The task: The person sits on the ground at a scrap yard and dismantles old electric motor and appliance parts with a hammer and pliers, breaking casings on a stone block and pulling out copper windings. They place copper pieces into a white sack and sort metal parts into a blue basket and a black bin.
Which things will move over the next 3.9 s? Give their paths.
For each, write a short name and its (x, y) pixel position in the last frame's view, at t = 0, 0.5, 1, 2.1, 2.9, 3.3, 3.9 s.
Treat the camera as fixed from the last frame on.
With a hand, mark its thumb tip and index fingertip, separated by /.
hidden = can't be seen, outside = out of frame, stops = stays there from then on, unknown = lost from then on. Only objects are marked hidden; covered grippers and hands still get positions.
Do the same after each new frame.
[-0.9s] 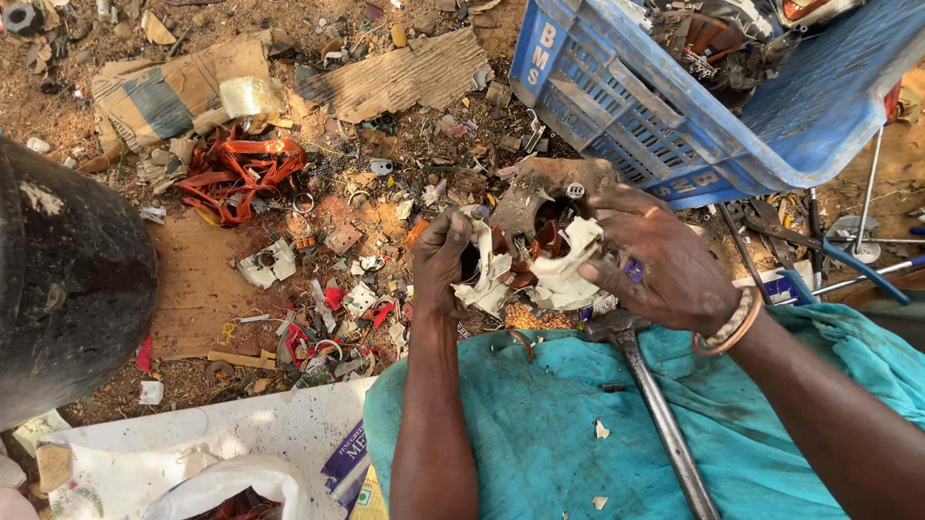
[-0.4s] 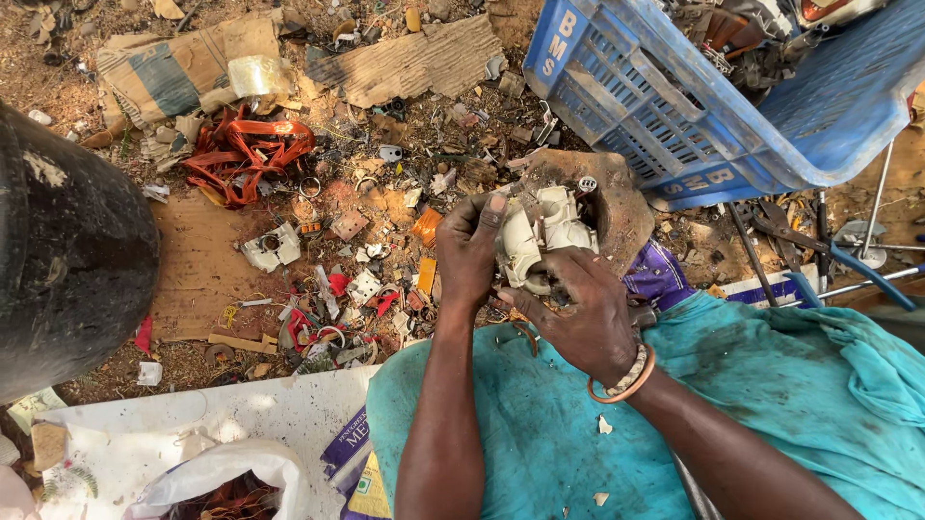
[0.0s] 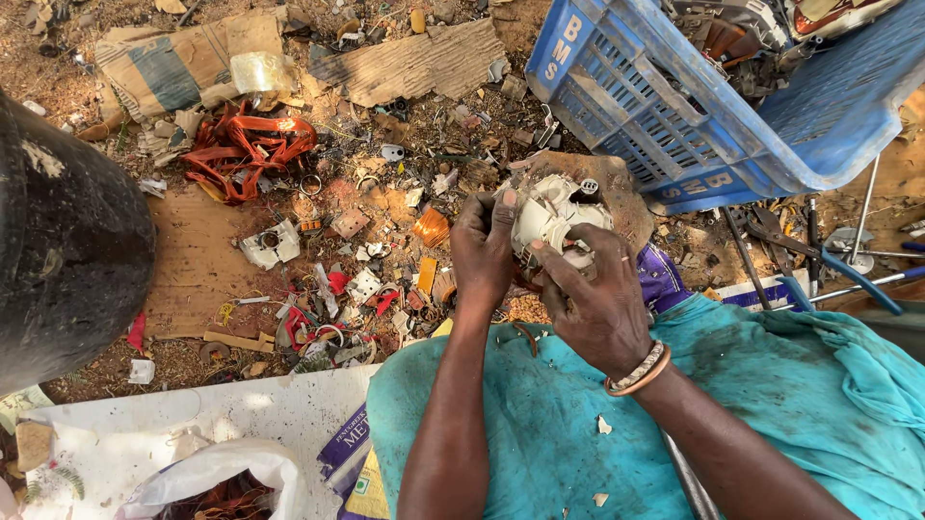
broken white plastic motor casing: (549, 222) (554, 220) (551, 226) (531, 269) (515, 300) (528, 300) (493, 278)
copper winding coil with white plastic piece: hidden hidden hidden (528, 270) (528, 311) (540, 303) (566, 293)
left hand: (511, 196)/(515, 210) (526, 200)/(519, 217) (530, 200)/(527, 217) (494, 200)/(510, 217) (516, 212)/(529, 230) (539, 215)/(542, 237) (471, 191)/(480, 210)
right hand: (550, 285)/(536, 244) (552, 288)/(537, 276) (537, 286)/(542, 268) (548, 315)/(553, 218) (540, 305)/(531, 229) (550, 316)/(532, 282) (604, 340)/(591, 329)

